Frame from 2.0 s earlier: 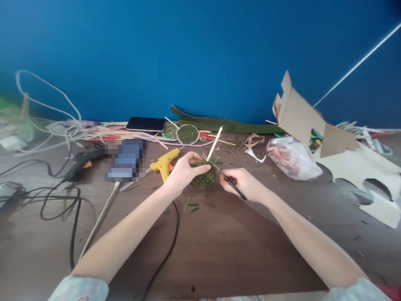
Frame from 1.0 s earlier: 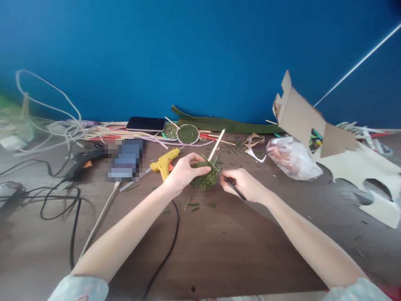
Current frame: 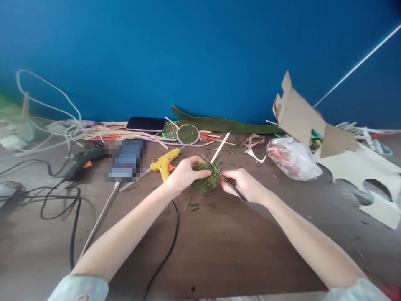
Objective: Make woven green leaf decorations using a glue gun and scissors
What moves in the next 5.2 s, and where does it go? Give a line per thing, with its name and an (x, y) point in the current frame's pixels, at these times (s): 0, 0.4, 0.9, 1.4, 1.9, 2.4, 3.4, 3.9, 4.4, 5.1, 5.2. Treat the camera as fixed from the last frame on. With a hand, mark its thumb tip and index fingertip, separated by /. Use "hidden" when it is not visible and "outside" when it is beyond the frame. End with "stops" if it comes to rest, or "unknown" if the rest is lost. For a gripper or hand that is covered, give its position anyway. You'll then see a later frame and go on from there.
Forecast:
woven green leaf disc with stick handle: (206, 178) (207, 180) (207, 180) (204, 176) (198, 169) (199, 170) (200, 171) (198, 174) stops
black-handled scissors: (226, 180) (225, 180) (225, 180) (227, 180) (230, 177) (230, 177) (229, 177) (233, 178) stops
left hand: (213, 172)/(206, 170) (214, 176)/(208, 172) (214, 176)/(208, 173) (212, 171)/(204, 168) (205, 163)/(197, 161) (206, 163)/(199, 162) (207, 164)/(200, 162) (208, 168)/(203, 165) (208, 170)/(203, 167) stops

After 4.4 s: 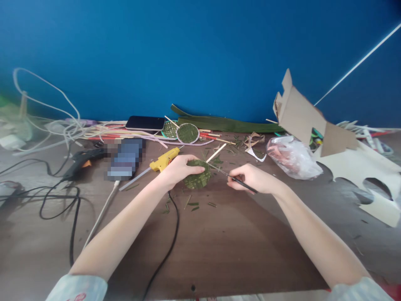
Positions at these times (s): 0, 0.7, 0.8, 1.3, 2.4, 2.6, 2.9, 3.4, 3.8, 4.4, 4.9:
woven green leaf disc with stick handle: (197, 174) (197, 175) (196, 175) (196, 176) (196, 175) (196, 175) (196, 172) (195, 163) (189, 156) (188, 159) (188, 160)
black-handled scissors: (232, 178) (233, 178) (235, 178) (235, 179) (235, 179) (235, 177) (238, 163) (241, 160) (242, 156) (215, 195) (223, 172)
left hand: (208, 169)/(203, 167) (207, 171)/(203, 168) (207, 171)/(204, 168) (207, 173)/(204, 170) (206, 172)/(204, 168) (206, 171)/(203, 166) (198, 157)/(203, 162) (194, 154)/(199, 153) (185, 147)/(188, 144) (185, 150)/(190, 147) (186, 151)/(190, 149)
right hand: (229, 186)/(234, 189) (229, 186)/(236, 188) (229, 187)/(235, 189) (230, 189)/(237, 191) (228, 190)/(236, 191) (228, 187)/(234, 189) (229, 173)/(234, 175) (231, 166)/(236, 169) (231, 162)/(234, 165) (210, 194)/(205, 202) (219, 167)/(210, 169)

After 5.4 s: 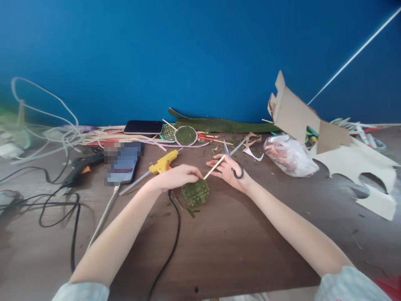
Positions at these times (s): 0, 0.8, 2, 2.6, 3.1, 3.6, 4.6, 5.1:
woven green leaf disc with stick handle: (195, 191) (182, 160) (201, 203) (206, 186) stops
black-handled scissors: (231, 161) (206, 180) (225, 148) (235, 162) (227, 165) (233, 165) (237, 165) (237, 165)
left hand: (198, 179)/(203, 181) (176, 155)/(180, 151) (208, 202)/(219, 193) (195, 191)/(212, 174) (197, 184)/(206, 174) (192, 177)/(193, 181) (194, 182)/(195, 180) (194, 183)/(195, 180)
right hand: (226, 154)/(219, 156) (204, 174)/(195, 179) (216, 146)/(213, 144) (229, 173)/(228, 158) (226, 174)/(226, 158) (234, 170)/(233, 162) (210, 196)/(204, 173) (210, 196)/(204, 173)

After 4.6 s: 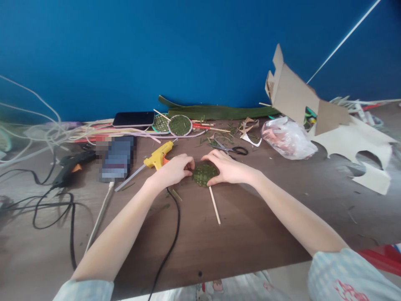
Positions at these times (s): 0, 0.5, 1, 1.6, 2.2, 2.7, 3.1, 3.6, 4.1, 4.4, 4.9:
woven green leaf disc with stick handle: (205, 174) (205, 174) (206, 174) (206, 174) (206, 174) (208, 174) (208, 174) (209, 175) (210, 175) (210, 176) (204, 157)
left hand: (190, 173)/(192, 171) (190, 174)/(191, 171) (193, 172)/(192, 170) (194, 171)/(192, 172) (191, 174)/(191, 173) (193, 176)/(194, 174) (192, 174)/(193, 176) (196, 167)/(197, 168) (210, 186)/(210, 189) (218, 206)/(215, 206) (201, 183)/(204, 180)
right hand: (208, 186)/(200, 163) (208, 186)/(201, 163) (208, 186)/(201, 164) (208, 185)/(202, 165) (209, 185)/(203, 165) (211, 185)/(207, 165) (211, 185)/(205, 164) (206, 161)/(205, 158) (235, 135)/(234, 136) (238, 135)/(235, 133) (228, 143)/(226, 142)

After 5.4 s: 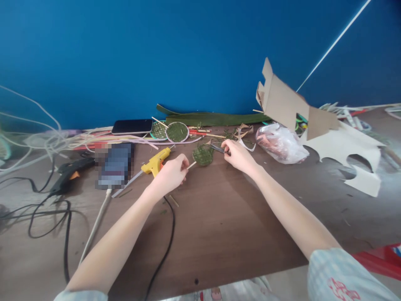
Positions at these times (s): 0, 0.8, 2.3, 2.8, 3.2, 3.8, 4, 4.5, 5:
woven green leaf disc with stick handle: (203, 155) (197, 147) (202, 153) stops
yellow glue gun: (154, 164) (154, 164) (154, 164) (156, 163) (156, 163) (162, 162) (167, 161) (174, 165) (172, 164)
left hand: (186, 171)/(187, 168) (177, 161)/(181, 160) (180, 163)/(183, 165) (166, 160)/(156, 150) (162, 160)/(158, 156) (170, 159)/(166, 152) (176, 161)/(172, 153) (183, 163)/(180, 156) (180, 164)/(177, 155)
right hand: (228, 155)/(222, 150) (229, 157)/(223, 151) (232, 151)/(225, 149) (232, 151)/(225, 149) (232, 151)/(225, 149) (227, 150)/(221, 147) (215, 153)/(211, 149) (209, 158)/(202, 147) (213, 156)/(207, 147)

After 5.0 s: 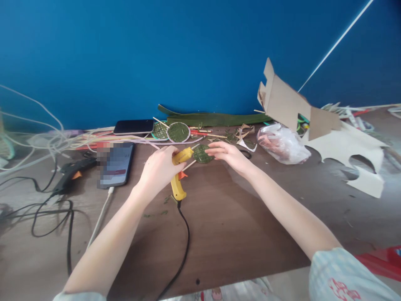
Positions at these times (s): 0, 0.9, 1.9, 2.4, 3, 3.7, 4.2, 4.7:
yellow glue gun: (174, 164) (164, 166) (161, 164) (160, 165) (163, 178) stops
left hand: (182, 164)/(179, 156) (172, 164)/(167, 159) (168, 163)/(163, 159) (172, 156)/(170, 155) (197, 164)/(202, 159) (185, 151)/(184, 154) stops
right hand: (214, 156)/(209, 147) (201, 161)/(201, 161) (207, 150)/(208, 150) (207, 151)/(208, 151) (205, 152)/(203, 153) (206, 151)/(205, 150) (198, 160)/(196, 158) (187, 169)/(188, 166)

